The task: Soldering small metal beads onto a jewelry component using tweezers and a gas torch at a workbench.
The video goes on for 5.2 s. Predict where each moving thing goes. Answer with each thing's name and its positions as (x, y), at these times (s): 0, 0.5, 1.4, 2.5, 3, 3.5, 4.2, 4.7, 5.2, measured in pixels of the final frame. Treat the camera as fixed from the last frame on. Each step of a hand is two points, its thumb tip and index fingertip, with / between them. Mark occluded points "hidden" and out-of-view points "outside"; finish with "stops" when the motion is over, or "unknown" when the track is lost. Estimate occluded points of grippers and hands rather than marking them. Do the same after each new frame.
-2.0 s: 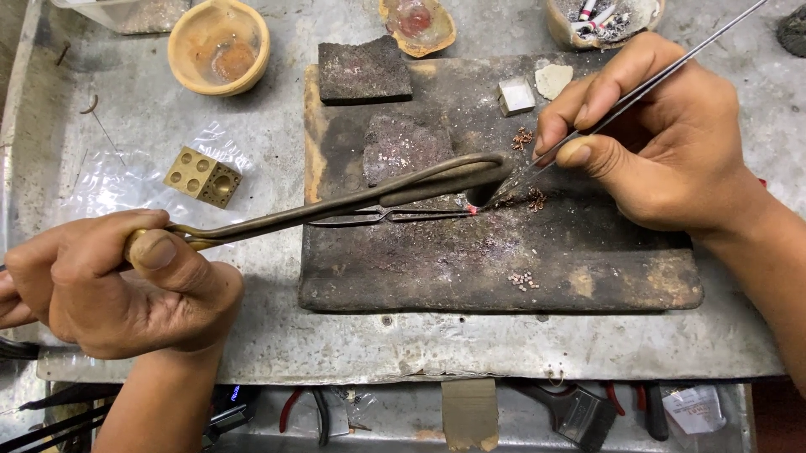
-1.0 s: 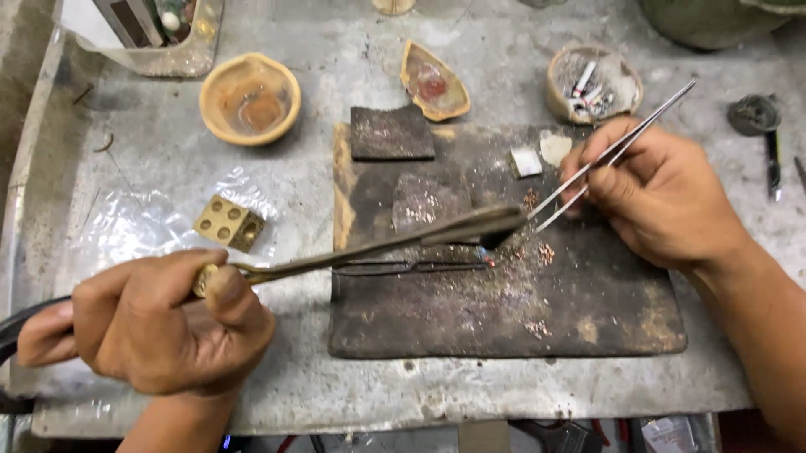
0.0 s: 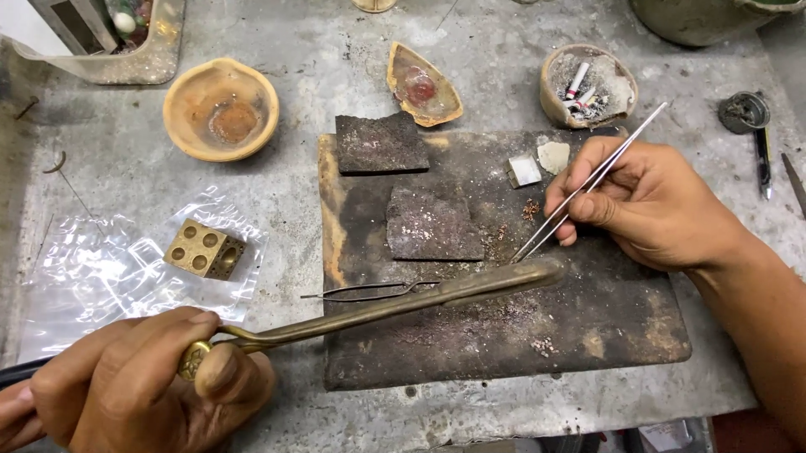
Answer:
brass gas torch: (353, 317) (349, 315) (346, 307) (340, 304) (329, 286) (206, 236) outside outside (21, 228)
long steel tweezers: (592, 181) (591, 181) (592, 177) (584, 177) (574, 185) (508, 156) (647, 154) (620, 152) (611, 184)
black cross-locking tweezers: (390, 289) (390, 289) (390, 289) (390, 289) (390, 289) (390, 289) (390, 289) (390, 289) (434, 287)
left hand: (207, 332)/(200, 320) (214, 322)/(200, 324) (212, 328)/(196, 320) (215, 323)/(193, 321) (208, 315)/(208, 314) unknown
right hand: (574, 209)/(576, 190) (572, 208)/(574, 193) (574, 209)/(576, 194) (572, 210)/(576, 193) (578, 207)/(579, 192) (553, 196)/(543, 180) (684, 192)/(684, 181) (662, 192)/(657, 179) (646, 234)/(651, 228)

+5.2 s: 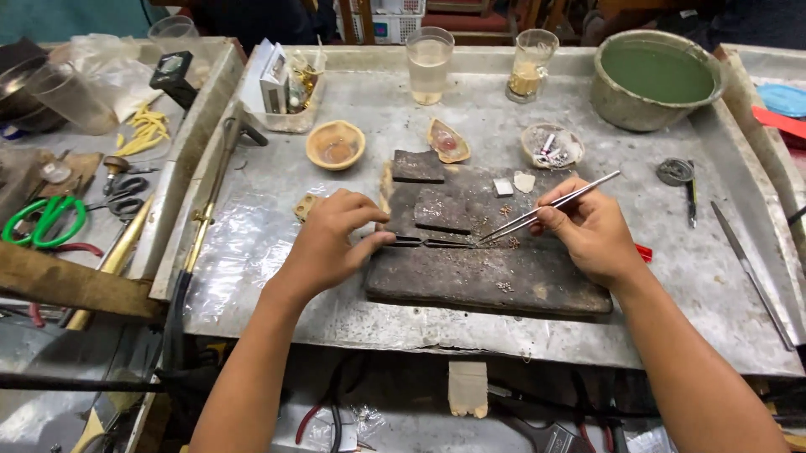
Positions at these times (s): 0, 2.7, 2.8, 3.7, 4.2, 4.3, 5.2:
long steel tweezers: (552, 206) (665, 282) stops
red-handled pliers: (315, 409) (315, 409) (315, 409) (350, 411) (344, 400) (341, 400) (465, 433)
black-handled cutters: (335, 415) (335, 415) (335, 415) outside outside outside outside
metal-lined drawer with yellow front: (441, 409) hidden outside outside stops
right hand: (539, 211)/(543, 209) (720, 312)/(734, 295) (724, 319)/(745, 306) (489, 448)/(490, 439) outside outside outside/(423, 452)

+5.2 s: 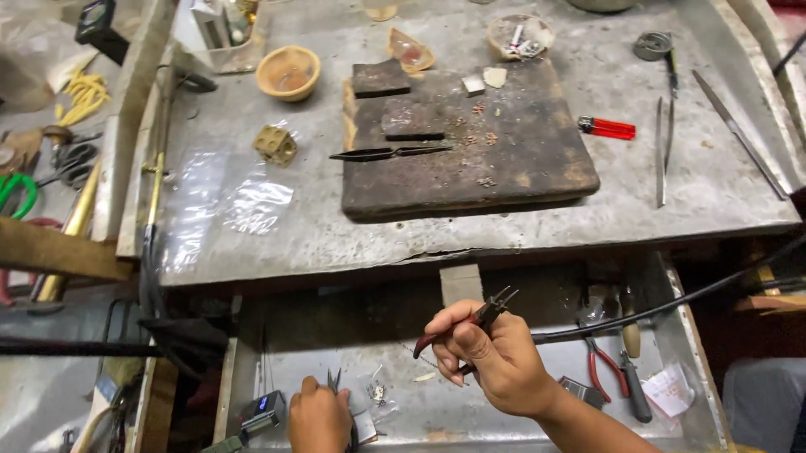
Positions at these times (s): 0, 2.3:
red-handled pliers: (472, 322) (577, 271)
left hand: (346, 393)/(329, 407) (377, 315)/(360, 319)
right hand: (462, 330)/(429, 332) (537, 265)/(541, 282)

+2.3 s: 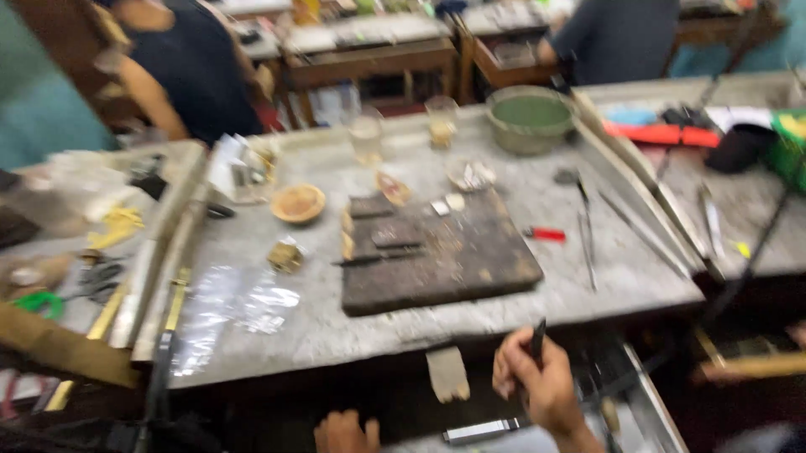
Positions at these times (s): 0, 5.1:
red-handled pliers: (535, 346) (468, 224)
right hand: (509, 347)/(515, 363) (475, 232)/(458, 218)

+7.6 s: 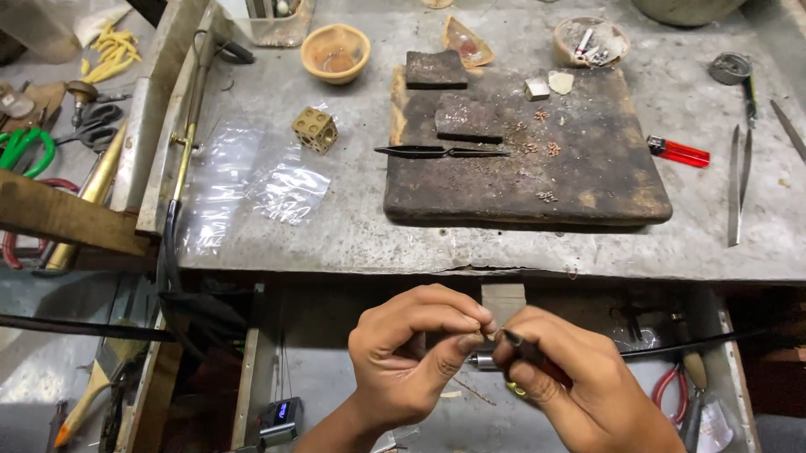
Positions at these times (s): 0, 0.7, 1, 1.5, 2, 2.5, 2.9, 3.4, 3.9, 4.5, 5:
red-handled pliers: (531, 355) (519, 355) (510, 347) (508, 355) (508, 357) (515, 372) (516, 378) (515, 357) (573, 289) (669, 246) (669, 246)
tiny metal jewelry piece: (491, 333) (487, 341) (482, 339) (481, 349) hidden hidden hidden (494, 355) (449, 334) hidden hidden
left hand: (477, 338)/(474, 331) (476, 349)/(478, 341) (472, 347)/(474, 339) (472, 353)/(478, 341) (474, 357)/(479, 353) (481, 372)/(485, 371) (486, 376)/(490, 380) (483, 358)/(489, 358) (442, 332)/(449, 330) (340, 340)/(353, 305) (435, 303)/(450, 286)
right hand: (511, 369)/(504, 361) (505, 361)/(486, 340) (512, 347)/(492, 322) (511, 346)/(491, 328) (507, 350)/(487, 333) (510, 361)/(485, 353) (513, 359)/(482, 368) (518, 360)/(492, 345) (577, 291)/(550, 272) (486, 401)/(492, 373) (760, 422)/(739, 403)

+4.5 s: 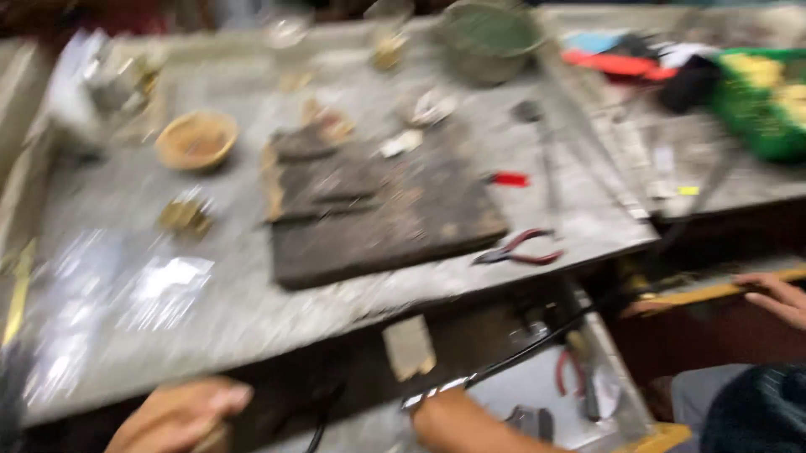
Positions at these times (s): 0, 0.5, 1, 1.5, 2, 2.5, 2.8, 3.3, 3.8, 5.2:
thin copper chain: hidden hidden hidden hidden (501, 303) (413, 379) (420, 379) (428, 343) hidden (395, 382)
left hand: (222, 440)/(232, 397) (325, 366)/(338, 344) (322, 392)/(334, 376) (363, 398)/(370, 394) (368, 383)/(371, 383) (367, 393)/(373, 384) (395, 411)/(404, 408) (366, 403)/(369, 415) (391, 428)/(391, 442) (368, 382)/(374, 381)
right hand: (422, 444)/(421, 413) (635, 372)/(619, 361) outside/(422, 443) (436, 333)/(438, 313) (498, 256)/(490, 244) (411, 383)/(416, 355) (419, 381)/(424, 349) (505, 300)/(503, 290) (397, 452)/(370, 374) (398, 398)/(402, 384)

